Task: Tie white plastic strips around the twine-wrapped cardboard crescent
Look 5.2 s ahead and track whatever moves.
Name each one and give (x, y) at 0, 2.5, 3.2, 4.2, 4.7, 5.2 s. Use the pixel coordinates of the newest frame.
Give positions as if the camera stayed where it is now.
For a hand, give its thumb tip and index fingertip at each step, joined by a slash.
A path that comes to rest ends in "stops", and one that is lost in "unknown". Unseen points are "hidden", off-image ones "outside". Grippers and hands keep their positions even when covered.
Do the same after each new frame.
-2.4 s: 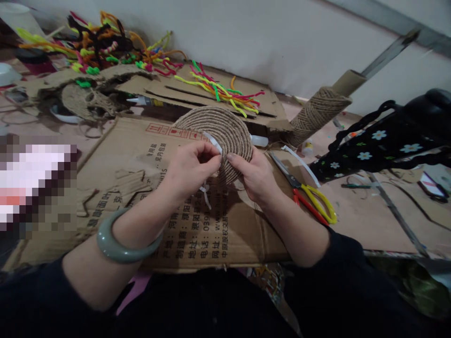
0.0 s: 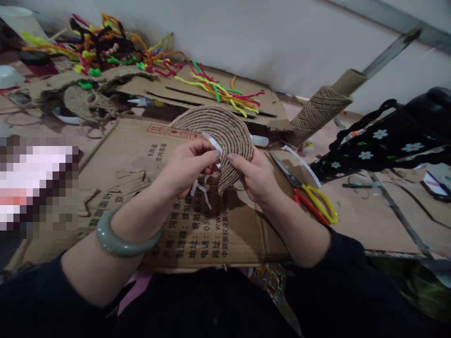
twine-wrapped cardboard crescent: (227, 129) (225, 144) (226, 157) (235, 154) (218, 176) (218, 176)
left hand: (223, 154)/(220, 156) (221, 143)/(216, 159) (225, 147)/(217, 157) (221, 149)/(217, 161) (152, 226)/(159, 211) (101, 273)/(117, 253)

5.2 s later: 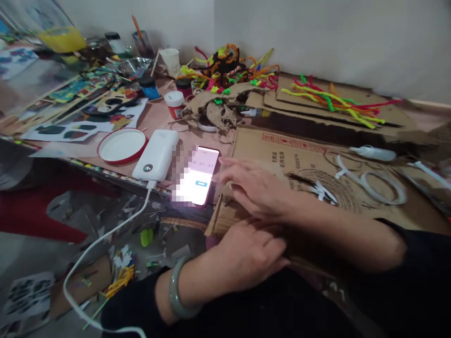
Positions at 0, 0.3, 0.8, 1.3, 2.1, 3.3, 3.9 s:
left hand: (286, 260)/(281, 245) (279, 260)/(271, 250) (280, 258)/(274, 247) (285, 259)/(274, 245) (282, 286)/(279, 270) (276, 262)/(275, 266) (276, 253)/(275, 257)
right hand: (235, 185)/(217, 184) (217, 183)/(203, 184) (231, 170)/(218, 168) (234, 162)/(224, 157) (233, 162)/(219, 157) (231, 163)/(217, 157) (230, 163)/(215, 157)

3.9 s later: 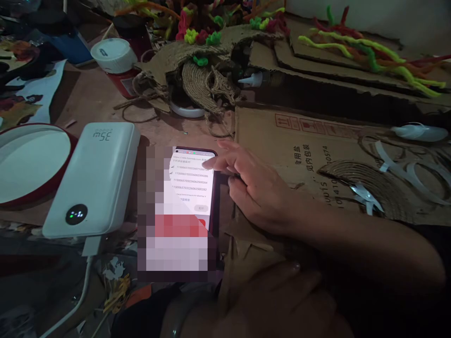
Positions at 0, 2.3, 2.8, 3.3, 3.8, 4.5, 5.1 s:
twine-wrapped cardboard crescent: (377, 186) (377, 186) (377, 186) (377, 186) (377, 186) (383, 184) outside
left hand: (329, 323)/(326, 324) outside/(333, 327) outside/(344, 324) (373, 331)/(351, 306) unknown
right hand: (238, 178)/(209, 170) (242, 198)/(218, 205) unknown

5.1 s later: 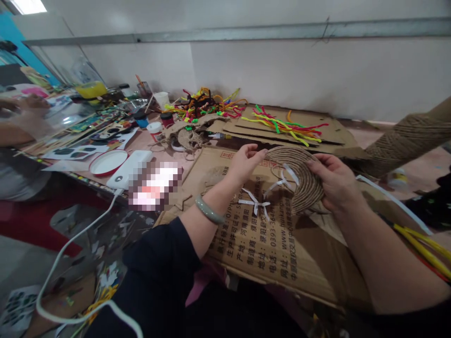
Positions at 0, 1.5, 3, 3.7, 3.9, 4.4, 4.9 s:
twine-wrapped cardboard crescent: (304, 172) (260, 142) (290, 159) (293, 178) stops
left hand: (268, 150)/(263, 149) (254, 141)/(251, 149) (281, 158)/(275, 163) (290, 173)/(283, 175) (289, 171)/(284, 174) (286, 171)/(282, 174) (289, 174)/(283, 177)
right hand: (303, 162)/(310, 159) (256, 201)/(256, 194) (291, 173)/(290, 169) (291, 175)/(288, 171) stops

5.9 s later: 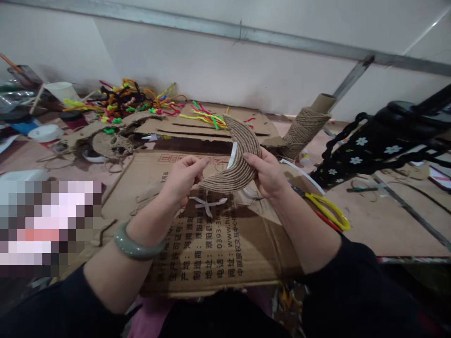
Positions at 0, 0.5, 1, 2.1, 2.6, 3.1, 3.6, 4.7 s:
twine-wrapped cardboard crescent: (242, 160) (238, 157) (226, 171) (217, 173) (217, 174) (218, 175) (219, 170) (233, 167)
left hand: (211, 160)/(203, 168) (225, 170)/(225, 162) (220, 164)/(222, 160) (225, 178)/(222, 174) (224, 180)/(223, 178) (225, 181)/(224, 180) (213, 162)/(211, 156) (221, 169)/(222, 172)
right hand: (242, 154)/(243, 149) (241, 154)/(244, 148) (254, 151)/(264, 139) (230, 172)/(227, 174) (229, 174)/(226, 176) (229, 175)/(228, 178) (254, 147)/(264, 126) (229, 172)/(224, 167)

